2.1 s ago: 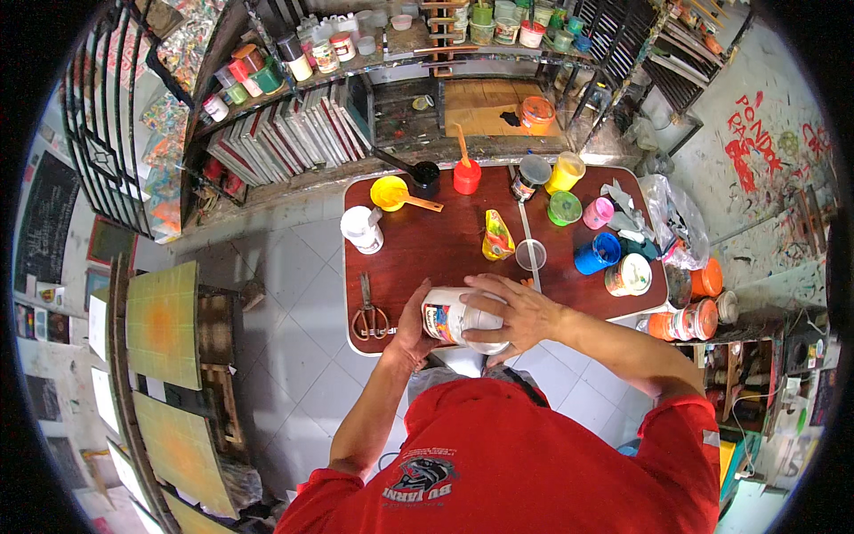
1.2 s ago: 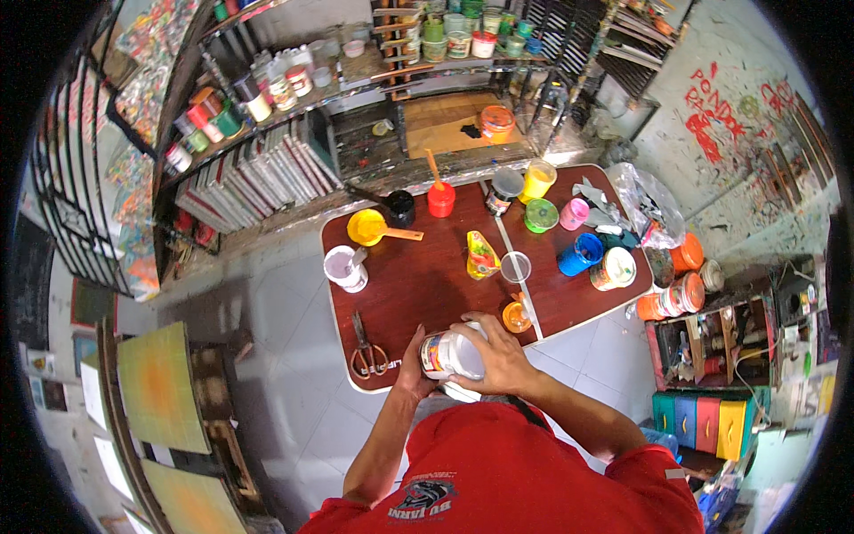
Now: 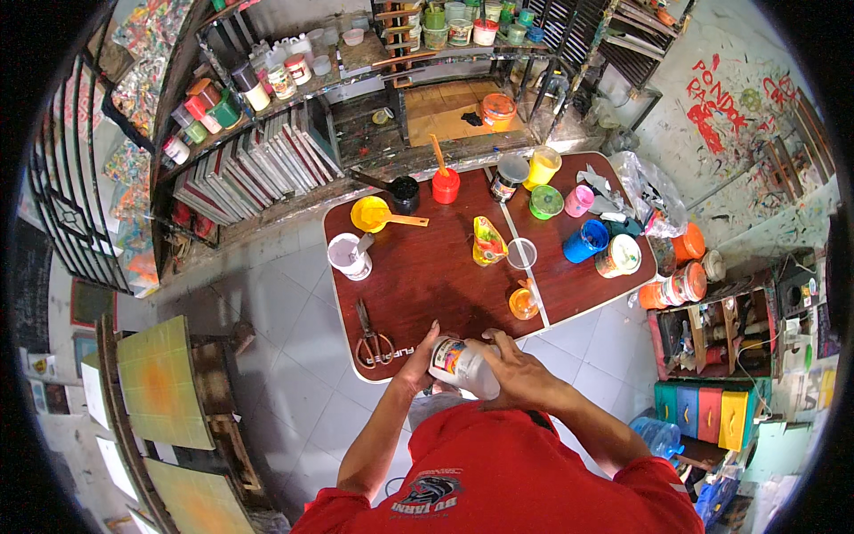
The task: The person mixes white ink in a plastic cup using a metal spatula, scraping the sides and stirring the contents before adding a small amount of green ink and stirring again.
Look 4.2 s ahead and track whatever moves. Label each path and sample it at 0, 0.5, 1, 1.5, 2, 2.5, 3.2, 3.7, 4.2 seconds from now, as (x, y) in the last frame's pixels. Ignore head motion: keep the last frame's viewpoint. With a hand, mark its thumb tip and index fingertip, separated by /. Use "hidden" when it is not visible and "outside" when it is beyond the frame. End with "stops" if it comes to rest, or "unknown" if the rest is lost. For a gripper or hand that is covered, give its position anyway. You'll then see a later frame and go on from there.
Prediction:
white plastic jar with colorful label: (463, 366) (518, 301) (602, 145) (563, 171) (569, 167) stops
left hand: (431, 320)/(462, 338) (458, 285)/(497, 304) (411, 352)/(424, 353) (437, 431)/(441, 431) (444, 425)/(434, 434) (418, 426)/(402, 428) (487, 436)/(471, 435) (548, 435)/(530, 418) (590, 412)/(588, 426)
right hand: (484, 407)/(469, 340) (539, 326)/(526, 260) (601, 156)/(616, 130) (560, 179)/(572, 152) (611, 199)/(610, 197) (579, 391)/(585, 392) (559, 419)/(554, 425) (588, 461)/(580, 467) (609, 440)/(606, 449)

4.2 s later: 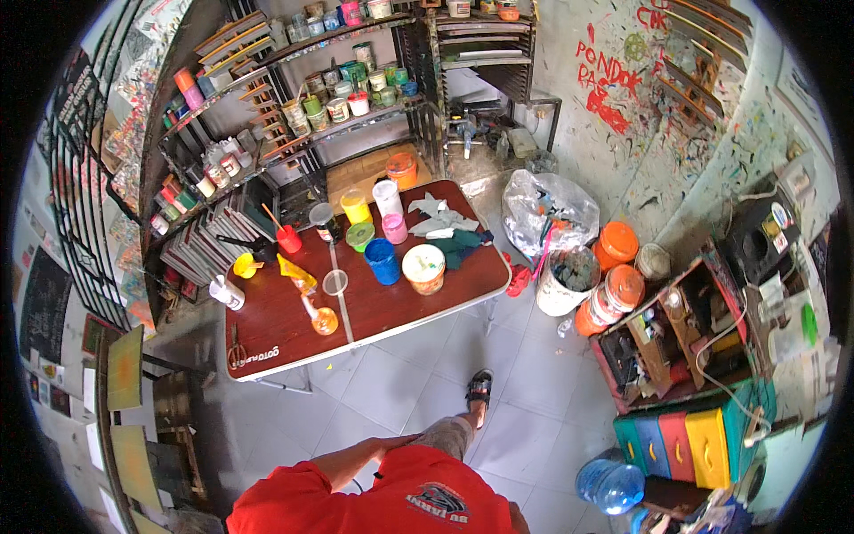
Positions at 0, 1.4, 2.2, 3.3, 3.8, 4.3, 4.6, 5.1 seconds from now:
green plastic spatula: hidden hidden hidden hidden hidden hidden (390, 112) (441, 173)
left hand: (423, 439)/(431, 457) (523, 374)/(519, 385) (525, 286)/(537, 286) (550, 256)/(551, 266) (574, 222)/(581, 233) (564, 226)/(570, 236) (560, 235)/(564, 242) (575, 308)/(575, 316)
right hand: (502, 485)/(498, 495) (595, 301)/(593, 296) (523, 219)/(534, 229) (383, 113)/(381, 108) (378, 109)/(383, 109) (376, 109)/(380, 107) (395, 124)/(394, 129) (465, 186)/(461, 187)

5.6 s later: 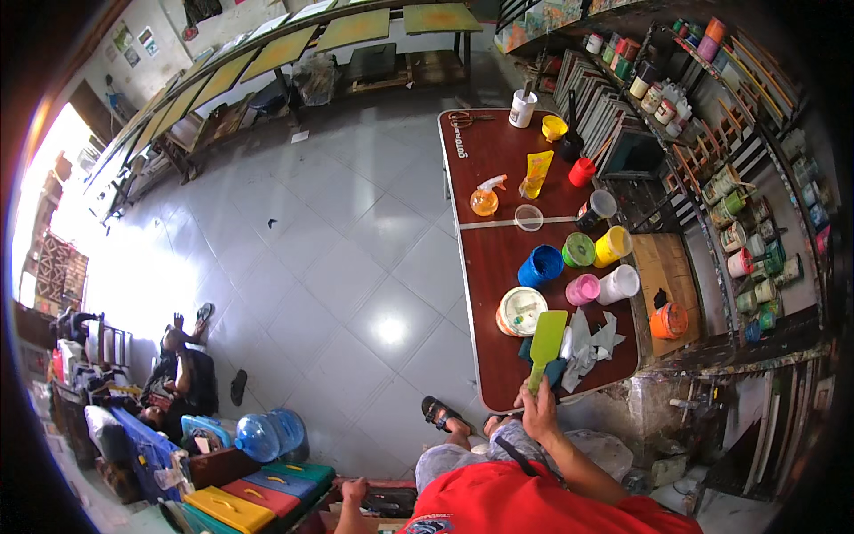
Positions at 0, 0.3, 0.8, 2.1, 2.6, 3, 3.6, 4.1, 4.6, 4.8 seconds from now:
green plastic spatula: (543, 350) (503, 340) (413, 286) (515, 206) (489, 184) (478, 187) (452, 185) (462, 188) (455, 188) (455, 189)
scissors: (467, 119) (467, 119) (467, 119) (467, 119) (465, 138) (458, 140) stops
white ink cup with metal spatula: (522, 108) (522, 108) (522, 108) (522, 108) (522, 108) (522, 108) (545, 103) stops
left hand: (363, 481)/(364, 486) (352, 457)/(355, 462) (293, 426)/(299, 435) (435, 141)/(432, 137) (453, 151)/(467, 133) (501, 133)/(506, 112) (540, 124)/(538, 113) (536, 138)/(536, 139) (540, 142)/(541, 142) (527, 146)/(528, 146)
right hand: (523, 389)/(525, 382) (495, 376)/(501, 372) (403, 330)/(403, 327) (488, 201)/(488, 207) (467, 174)/(461, 175) (458, 175)/(452, 175) (440, 171)/(437, 175) stops

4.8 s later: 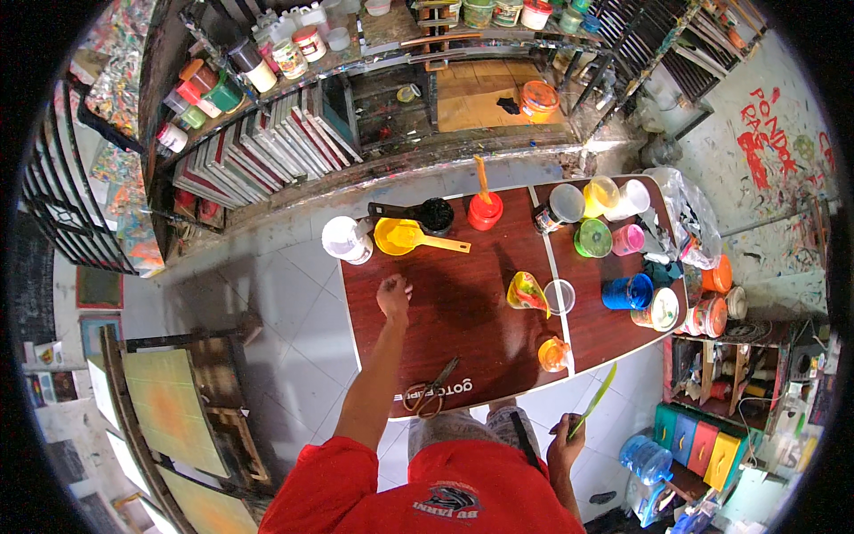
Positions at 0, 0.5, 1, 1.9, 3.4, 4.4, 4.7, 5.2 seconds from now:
green plastic spatula: (594, 400) (617, 402) (646, 368) (664, 344) (689, 367) (696, 335) (711, 306) (682, 352)
tub with paint-stained white lid: (658, 310) (658, 310) (658, 310) (658, 310) (656, 308) (651, 368) (505, 354) (399, 303)
left hand: (402, 278)/(400, 274) (460, 353)/(456, 349) (451, 351)/(448, 350) (467, 389)/(469, 390) (643, 314)/(629, 321) (619, 381)/(612, 375) (481, 374)/(469, 376) (385, 327)/(388, 323)
right hand: (566, 416)/(564, 421) (588, 414)/(584, 419) (625, 384)/(621, 391) (653, 359)/(647, 368) (676, 376)/(664, 383) (681, 347)/(669, 352) (693, 320)/(679, 321) (655, 362)/(643, 361)

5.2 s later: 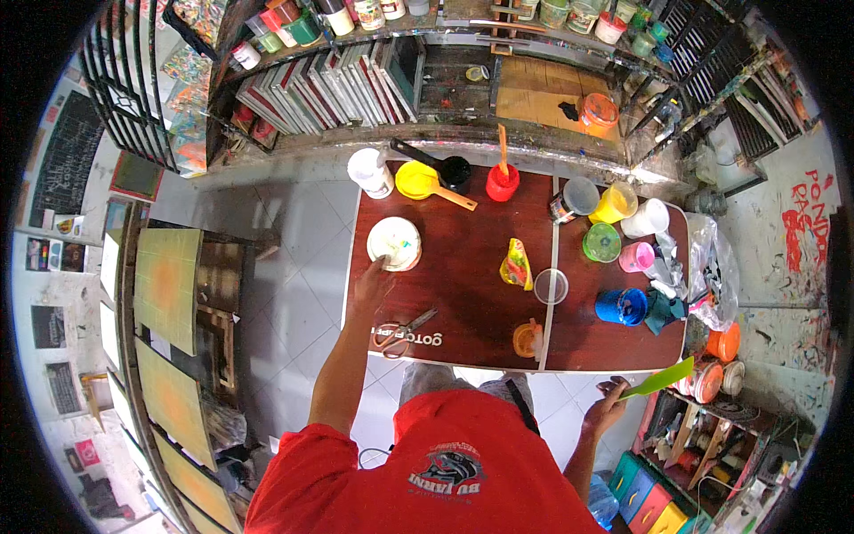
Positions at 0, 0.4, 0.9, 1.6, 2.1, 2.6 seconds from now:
green plastic spatula: (655, 380) (629, 361) (630, 357) (629, 356) (578, 322) (368, 260)
tub with paint-stained white lid: (394, 244) (383, 238) (380, 237) (378, 242) stops
left hand: (375, 264)/(380, 263) (391, 266)/(384, 253) (393, 258)/(391, 251) (390, 263)/(385, 260) (353, 281)/(346, 282) (407, 272)/(372, 257)
right hand: (624, 380)/(612, 376) (595, 368)/(585, 363) (596, 365)/(585, 361) (592, 362)/(584, 358) (548, 340)/(544, 344) (401, 278)/(410, 273)

